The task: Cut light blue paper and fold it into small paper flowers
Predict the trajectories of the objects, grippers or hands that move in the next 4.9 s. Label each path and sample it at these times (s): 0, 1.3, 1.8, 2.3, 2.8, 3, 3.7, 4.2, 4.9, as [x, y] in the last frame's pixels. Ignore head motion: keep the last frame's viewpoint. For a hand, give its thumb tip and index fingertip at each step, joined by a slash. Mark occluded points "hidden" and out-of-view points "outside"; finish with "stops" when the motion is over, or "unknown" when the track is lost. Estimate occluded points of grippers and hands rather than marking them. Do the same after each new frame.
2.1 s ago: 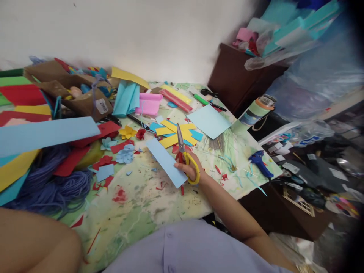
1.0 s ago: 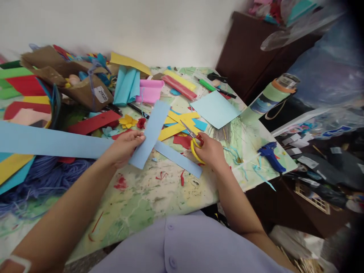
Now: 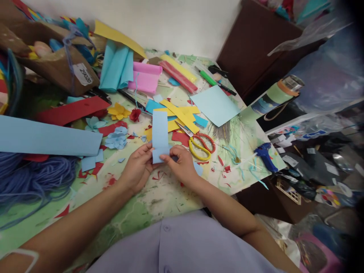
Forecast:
folded light blue paper strip: [160, 137] [158, 136] [163, 135] [163, 135] [166, 139] [167, 139] [168, 139] [163, 139] [161, 131]
left hand: [158, 150]/[160, 144] [164, 153]/[166, 144] [162, 153]/[166, 149] [168, 156]/[170, 151] [170, 158]/[170, 153] [170, 160]/[170, 156] [173, 164]/[166, 174] [169, 158]/[166, 167] [161, 156]/[154, 136]
right hand: [160, 155]/[169, 162] [167, 156]/[165, 158] [166, 156]/[174, 162] [166, 154]/[172, 160] [169, 152]/[171, 156] [171, 152]/[177, 160] [172, 151]/[177, 159] [167, 156]/[166, 153] [171, 153]/[169, 143]

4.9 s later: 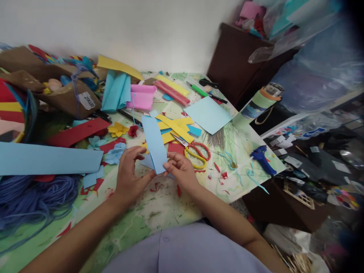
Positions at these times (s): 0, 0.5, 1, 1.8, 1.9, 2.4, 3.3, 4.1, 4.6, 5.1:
yellow and red scissors: [193, 152] [193, 152] [193, 152] [189, 149] [191, 144] [181, 171] [172, 181] [174, 184] [175, 183] hidden
folded light blue paper strip: [155, 144] [163, 146] [164, 147] [124, 129] [121, 134] [123, 136] [133, 167] [131, 167] [131, 166] [140, 156]
left hand: [157, 168]/[148, 150] [153, 165]/[147, 145] [155, 167]/[155, 160] [117, 120]/[112, 107] [115, 121]/[111, 112] [115, 126]/[113, 118] [141, 154]/[141, 146] [147, 164]/[147, 162] [148, 165]/[147, 164] [148, 156]/[149, 157]
right hand: [163, 164]/[163, 155] [165, 163]/[168, 143] [163, 164]/[168, 144] [200, 155]/[195, 144] [203, 151]/[198, 136] [182, 180]/[170, 171] [181, 186]/[152, 187] [184, 186]/[151, 186] [182, 181]/[154, 186] unknown

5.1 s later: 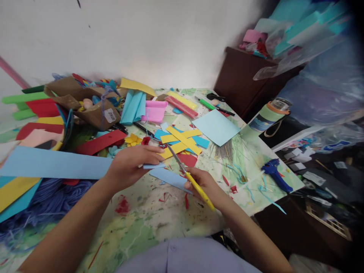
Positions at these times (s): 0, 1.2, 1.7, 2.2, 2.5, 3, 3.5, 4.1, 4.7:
yellow and red scissors: hidden [209, 176] [209, 176] [209, 176] [191, 170] [191, 167] [195, 177] [186, 189] [182, 185]
folded light blue paper strip: [154, 165] [179, 153] [175, 157] [175, 156] [165, 152] [156, 157] [156, 155] [162, 160] [162, 164]

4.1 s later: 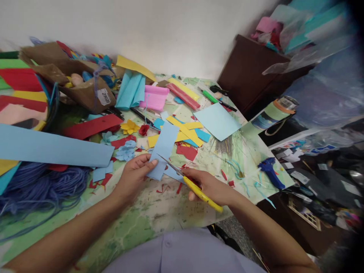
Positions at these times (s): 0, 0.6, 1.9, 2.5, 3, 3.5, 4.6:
yellow and red scissors: [189, 182] [187, 178] [187, 179] [186, 178] [182, 179] [182, 180] [201, 166]
folded light blue paper strip: [163, 150] [163, 155] [162, 154] [160, 154] [161, 158] [155, 173] [145, 178]
left hand: [161, 161]/[162, 160] [162, 162]/[161, 163] [160, 161]/[159, 163] [157, 161]/[160, 164] [160, 164]/[160, 166] [162, 166]/[161, 169] [152, 174]/[150, 167]
right hand: [184, 199]/[178, 184] [192, 190]/[180, 191] [187, 198]/[172, 182] [184, 196]/[173, 183] [178, 196]/[171, 184] [175, 186]/[175, 182] [152, 175]/[157, 175]

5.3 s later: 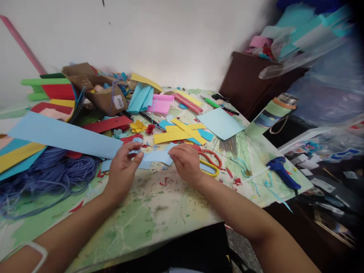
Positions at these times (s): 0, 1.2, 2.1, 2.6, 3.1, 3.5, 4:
folded light blue paper strip: [154, 157] [156, 162] [157, 161] [155, 161] [156, 161] [158, 163] [160, 164]
left hand: [143, 152]/[144, 145] [153, 158]/[155, 158] [161, 164]/[159, 157] [160, 163]/[157, 156] [161, 163]/[157, 155] [163, 163]/[160, 166] [162, 166]/[159, 172]
right hand: [171, 153]/[167, 155] [160, 161]/[161, 163] [162, 159]/[163, 163] [162, 159]/[163, 163] [163, 160]/[163, 159] [164, 161]/[164, 160] [156, 166]/[168, 174]

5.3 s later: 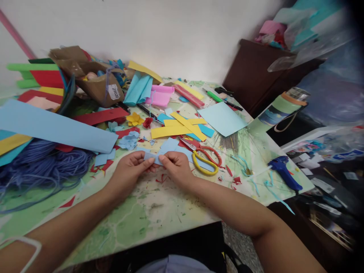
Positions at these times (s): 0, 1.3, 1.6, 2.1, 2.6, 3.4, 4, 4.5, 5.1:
small light blue paper square: [142, 149] [142, 149] [142, 149] [142, 149] [142, 149] [142, 152] [141, 157] [143, 152] [143, 152]
left hand: [156, 158]/[152, 161] [157, 164]/[154, 149] [158, 165]/[155, 150] [153, 158]/[151, 149] [153, 159]/[151, 162] [135, 143]/[129, 147] [145, 146]/[142, 150] [155, 157]/[150, 160] [158, 161]/[156, 166]
right hand: [160, 156]/[165, 168] [156, 161]/[156, 163] [156, 161]/[157, 164] [155, 162]/[160, 160] [153, 169]/[161, 172] [158, 162]/[168, 171] [161, 160]/[166, 168] [159, 166]/[157, 159] [158, 160]/[162, 162]

